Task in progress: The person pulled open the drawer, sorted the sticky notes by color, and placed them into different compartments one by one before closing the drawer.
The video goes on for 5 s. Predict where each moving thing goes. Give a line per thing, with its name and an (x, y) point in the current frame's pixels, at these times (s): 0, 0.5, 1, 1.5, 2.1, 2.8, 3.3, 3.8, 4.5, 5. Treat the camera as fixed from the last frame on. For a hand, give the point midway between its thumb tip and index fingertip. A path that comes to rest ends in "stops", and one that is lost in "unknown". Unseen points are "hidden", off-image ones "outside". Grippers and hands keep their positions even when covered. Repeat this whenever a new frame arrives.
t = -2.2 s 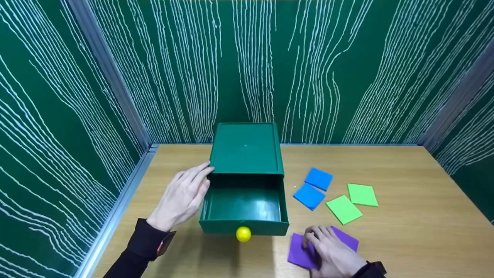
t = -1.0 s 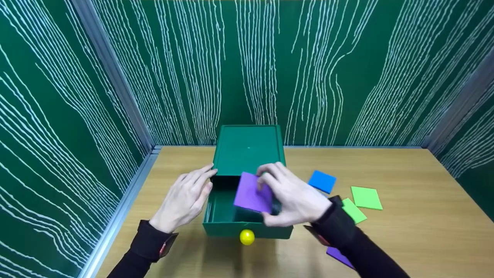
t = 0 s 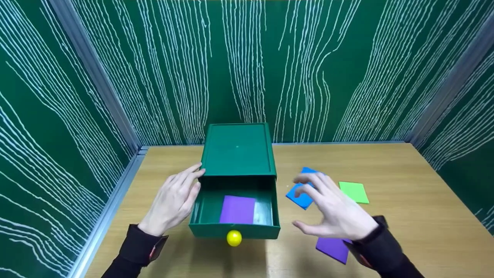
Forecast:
purple sticky note pad: (333, 246) (333, 246) (332, 243) (328, 227) (291, 202) (236, 199) (232, 206) stops
left hand: (212, 176) (212, 177) (212, 177) (213, 177) (213, 177) (212, 177) (211, 177) (212, 177) (213, 181) (210, 194)
right hand: (305, 208) (337, 229) (345, 254) (343, 234) (307, 208) (252, 202) (254, 196) (282, 202) (296, 209) (294, 205)

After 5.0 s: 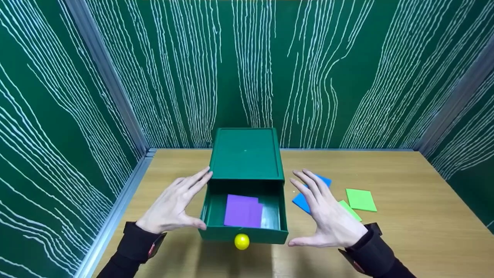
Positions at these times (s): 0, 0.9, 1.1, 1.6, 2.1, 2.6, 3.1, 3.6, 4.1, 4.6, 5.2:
green drawer with yellow knob: (242, 222) (243, 222) (243, 222) (245, 217) (245, 192) stops
left hand: (218, 198) (221, 197) (221, 197) (221, 196) (221, 196) (226, 192) (258, 218) (263, 210) (239, 198) (232, 182) (229, 182)
right hand: (301, 211) (306, 214) (300, 214) (296, 200) (292, 172) (295, 178) (294, 186) (289, 187) (293, 194) (287, 222) (252, 225)

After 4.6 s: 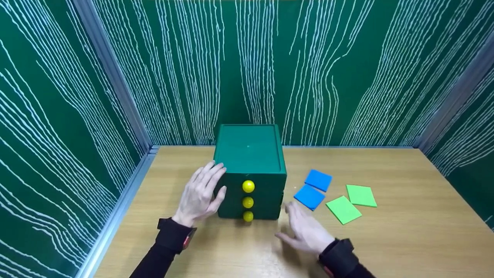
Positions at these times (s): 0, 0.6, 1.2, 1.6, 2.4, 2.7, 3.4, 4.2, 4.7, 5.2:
green sticky note pad: (343, 209) (343, 209) (343, 209) (343, 209) (337, 213) (330, 224) (298, 248) (260, 211) (257, 214) (260, 211)
green drawer with yellow knob: (248, 202) (249, 207) (250, 223) stops
right hand: (288, 216) (254, 219) (257, 251) (287, 267) (351, 219) (344, 226) (306, 246) (276, 212) (269, 217) (312, 199)

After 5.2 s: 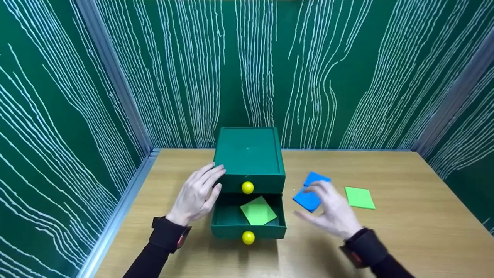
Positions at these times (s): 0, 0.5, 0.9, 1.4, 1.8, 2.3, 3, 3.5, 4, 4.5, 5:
green sticky note pad: (360, 198) (360, 198) (352, 197) (355, 200) (351, 193) (308, 188) (254, 211) stops
right hand: (311, 200) (354, 184) (352, 198) (364, 198) (360, 191) (324, 192) (268, 218) (283, 224) (303, 231) (301, 227) (300, 221)

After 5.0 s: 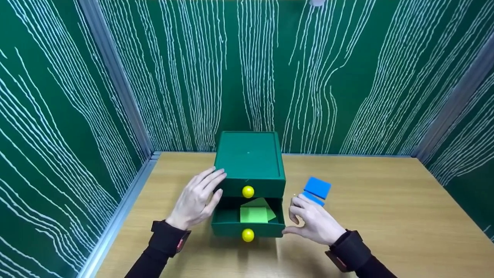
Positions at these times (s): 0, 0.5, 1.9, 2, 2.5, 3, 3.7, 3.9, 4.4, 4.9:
blue sticky note pad: (313, 200) (313, 200) (313, 200) (313, 200) (313, 200) (313, 200) (303, 205) (304, 210) (302, 223) (302, 227)
green drawer with yellow knob: (248, 225) (249, 206) stops
green drawer with yellow knob: hidden (248, 219) (246, 223) (246, 228) (245, 246) stops
left hand: (234, 181) (233, 181) (225, 205) stops
right hand: (299, 226) (296, 204) (255, 237) (255, 244) outside unknown

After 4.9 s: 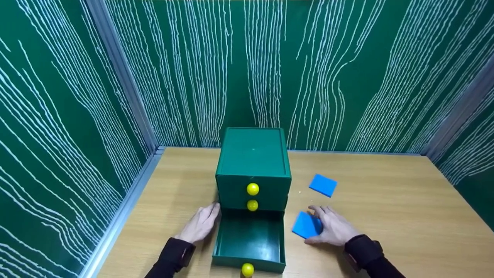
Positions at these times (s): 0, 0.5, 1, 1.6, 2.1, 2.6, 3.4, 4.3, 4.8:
blue sticky note pad: (307, 225) (310, 230) (282, 235) (247, 239) (244, 247) stops
blue sticky note pad: (323, 185) (323, 185) (323, 185) (323, 185) (323, 185) (323, 185) (322, 192) (331, 222) (314, 235)
left hand: (229, 203) (231, 205) (231, 205) (231, 207) (232, 206) (231, 204) (232, 205) (230, 212) (230, 213)
right hand: (315, 223) (317, 230) (289, 234) (254, 237) (276, 236) (328, 206) (334, 195) (344, 223) (326, 234)

